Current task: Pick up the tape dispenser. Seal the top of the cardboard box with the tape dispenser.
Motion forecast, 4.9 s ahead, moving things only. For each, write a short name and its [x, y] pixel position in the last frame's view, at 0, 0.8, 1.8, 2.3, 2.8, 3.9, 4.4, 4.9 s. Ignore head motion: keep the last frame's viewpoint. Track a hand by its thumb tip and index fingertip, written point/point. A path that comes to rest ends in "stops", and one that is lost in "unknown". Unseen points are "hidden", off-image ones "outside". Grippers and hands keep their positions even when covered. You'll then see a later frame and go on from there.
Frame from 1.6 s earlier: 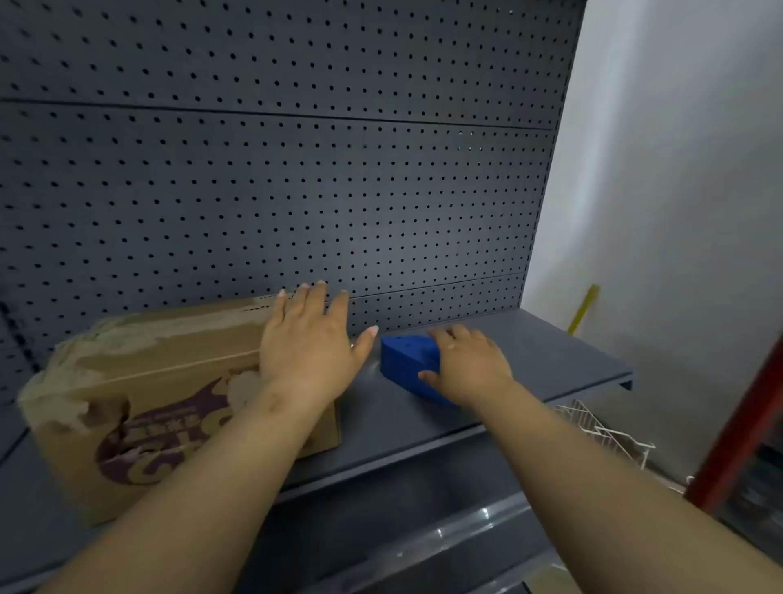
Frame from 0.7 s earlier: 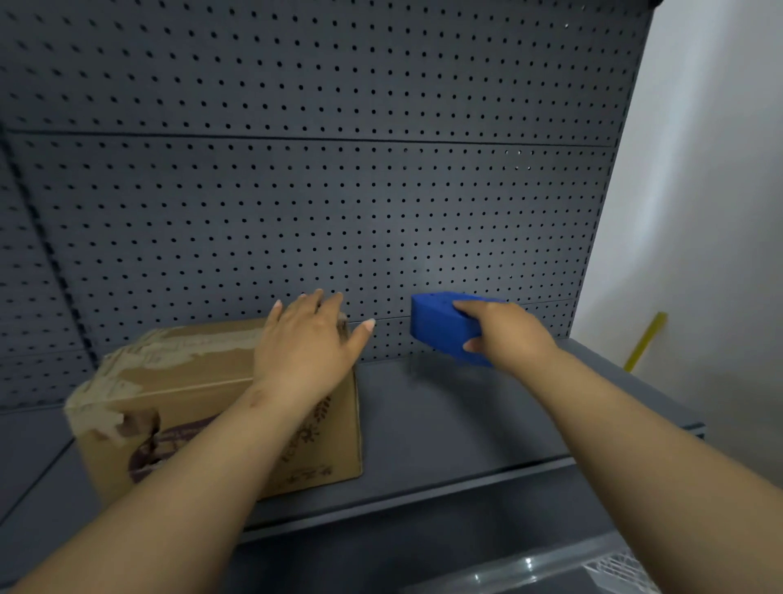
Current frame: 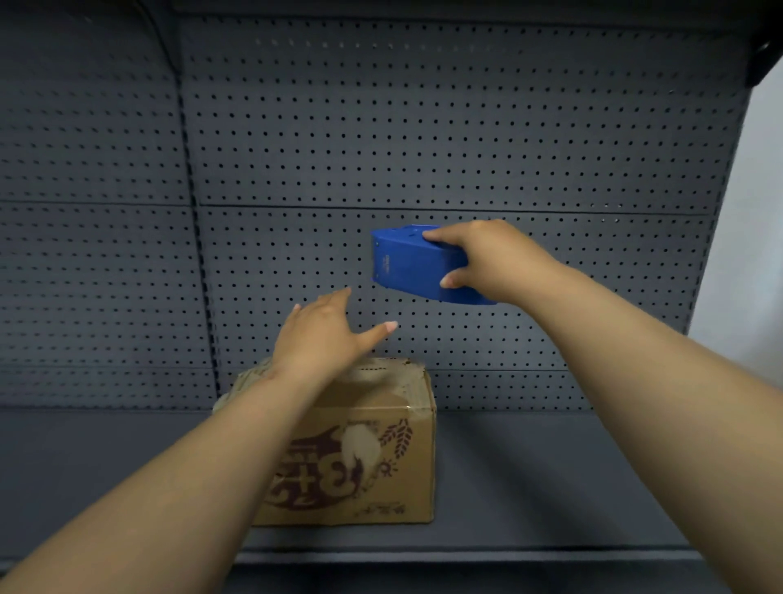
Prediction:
blue tape dispenser: [434, 265] [349, 262] [361, 325] [364, 326] [365, 331] [366, 343] stops
printed cardboard box: [336, 447] [336, 447] [336, 447] [336, 447] [336, 447] [336, 447] [313, 430] [313, 428]
left hand: [398, 320]/[348, 281] [273, 298]/[281, 293] [253, 361]/[237, 376] [265, 356]/[235, 372] [267, 361]/[240, 374] [268, 367]/[236, 396] [260, 381]/[266, 387] [313, 353]/[321, 337]
right hand: [446, 274]/[422, 225] [356, 267]/[340, 225] [363, 318]/[338, 305] [364, 319]/[339, 308] [363, 326]/[343, 315] [363, 335]/[347, 327] [367, 339]/[351, 328] [371, 338]/[352, 329]

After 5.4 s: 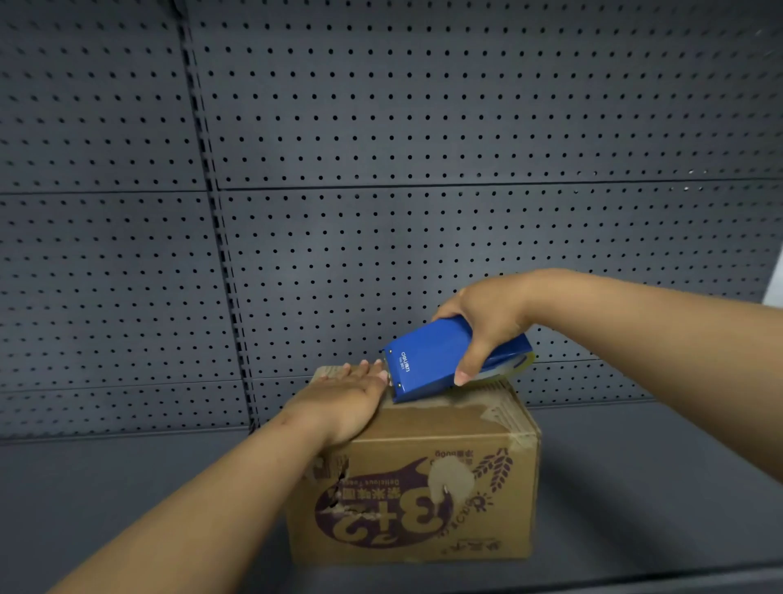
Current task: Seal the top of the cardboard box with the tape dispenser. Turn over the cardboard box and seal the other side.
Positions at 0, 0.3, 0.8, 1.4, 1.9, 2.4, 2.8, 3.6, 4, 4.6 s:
blue tape dispenser: [458, 356] [487, 353] [608, 360] [602, 371] [597, 368] [589, 386] [547, 315] [556, 305] [510, 310] [417, 318]
printed cardboard box: [414, 467] [414, 465] [416, 466] [419, 463] [417, 459] [417, 458] [407, 466] [502, 470] [447, 464] [418, 471]
left hand: [383, 374]/[382, 356] [384, 374]/[381, 358] [385, 371]/[383, 358] [386, 369]/[381, 356] [388, 366]/[380, 354] [392, 371]/[387, 356] [392, 367]/[385, 354] [528, 429]/[533, 396] [437, 454]/[466, 403] [318, 288]/[358, 306]
right hand: [452, 384]/[433, 338] [488, 377]/[468, 340] [622, 383]/[590, 356] [601, 387]/[579, 362] [609, 381]/[551, 352] [584, 405]/[541, 366] [540, 331]/[515, 274] [554, 321]/[528, 251] [515, 334]/[483, 262] [425, 345]/[385, 265]

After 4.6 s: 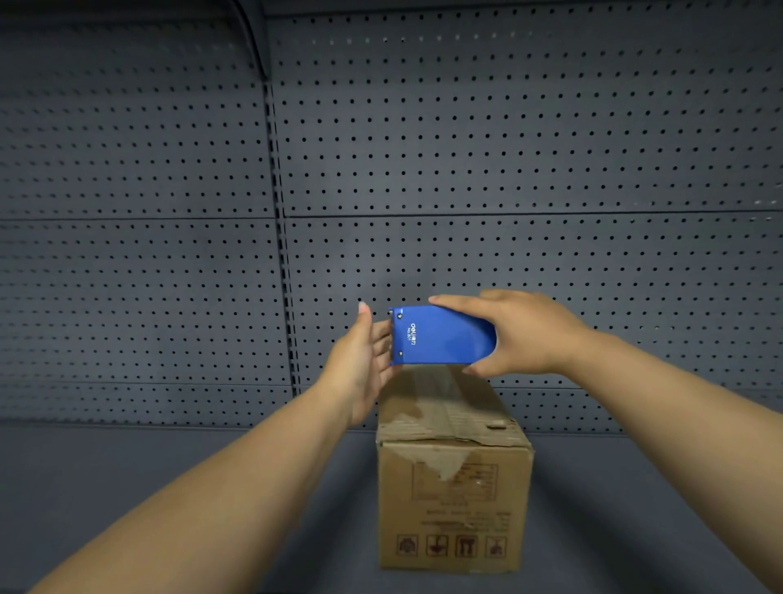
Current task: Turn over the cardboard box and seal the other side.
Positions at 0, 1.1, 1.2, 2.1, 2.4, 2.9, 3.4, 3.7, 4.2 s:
blue tape dispenser: [455, 336] [486, 343] [494, 347] [576, 391] [566, 400] [563, 402] [578, 411] [578, 419] [645, 440]
left hand: [368, 305]/[401, 322] [408, 338]/[413, 349] [407, 344]/[411, 353] [381, 417]/[375, 441] [370, 424]/[369, 447] [374, 426]/[349, 456] [465, 416]/[467, 382] [460, 422]/[460, 393] [454, 422]/[459, 396]
right hand: [462, 360]/[428, 287] [499, 375]/[454, 298] [510, 374]/[464, 301] [581, 410]/[521, 345] [570, 419]/[511, 354] [568, 421]/[507, 356] [583, 430]/[522, 367] [587, 442]/[530, 377] [665, 464]/[586, 397]

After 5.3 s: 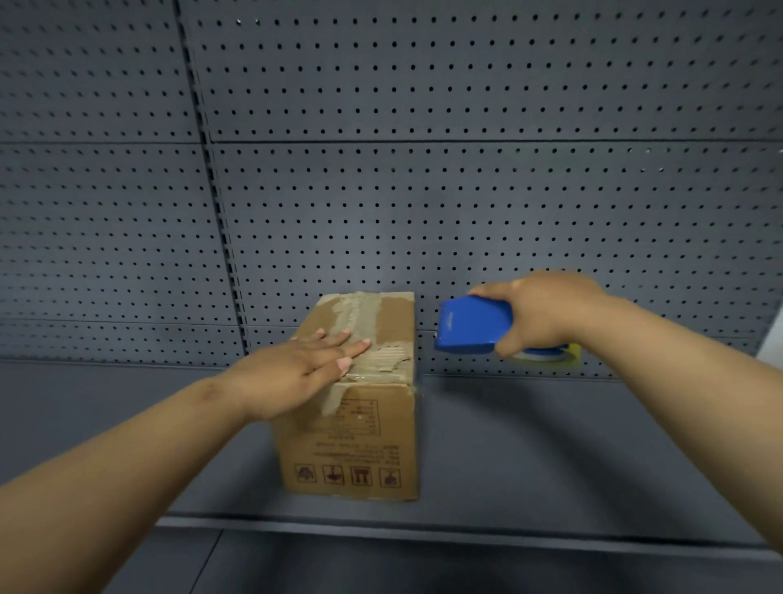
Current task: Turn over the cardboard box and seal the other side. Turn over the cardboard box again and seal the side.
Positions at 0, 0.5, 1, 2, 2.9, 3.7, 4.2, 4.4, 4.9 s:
blue tape dispenser: [502, 328] [505, 293] [524, 283] [416, 270] [393, 267] [371, 282] [389, 302] [390, 311] [416, 333]
printed cardboard box: [351, 399] [353, 400] [363, 411] [329, 399] [327, 386] [333, 417] stops
left hand: [352, 358]/[376, 336] [443, 355]/[400, 321] [416, 392]/[407, 332] [356, 324]/[328, 314] [293, 355]/[336, 318] [285, 239]/[333, 268] [311, 284]/[317, 316] [304, 297]/[314, 327] [247, 338]/[246, 371]
right hand: [490, 341]/[461, 280] [499, 310]/[479, 237] [518, 305]/[502, 225] [413, 295]/[404, 223] [394, 297]/[375, 220] [383, 319]/[338, 230] [404, 336]/[351, 246] [408, 350]/[356, 257] [429, 361]/[375, 279]

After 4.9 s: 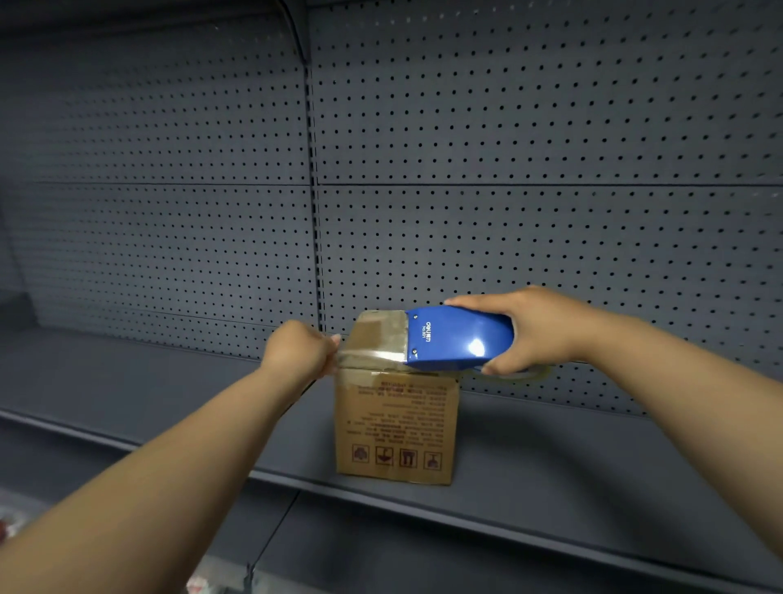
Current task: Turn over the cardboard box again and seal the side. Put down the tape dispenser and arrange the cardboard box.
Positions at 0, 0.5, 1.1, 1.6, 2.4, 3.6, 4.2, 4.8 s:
blue tape dispenser: [472, 339] [462, 342] [464, 338] [492, 345] [542, 369] [538, 315] [564, 375] [559, 396]
left hand: [338, 333]/[336, 358] [342, 352]/[332, 374] [394, 337]/[398, 325] [388, 346]/[396, 335] [390, 346]/[401, 333] [451, 378]/[450, 334] [440, 380]/[442, 338] [443, 380]/[445, 339]
right hand: [482, 362]/[442, 293] [473, 367]/[430, 306] [474, 368]/[435, 307] [509, 377]/[465, 317] [543, 395]/[491, 348] [524, 339]/[512, 280] [543, 397]/[555, 343] [546, 417]/[554, 371]

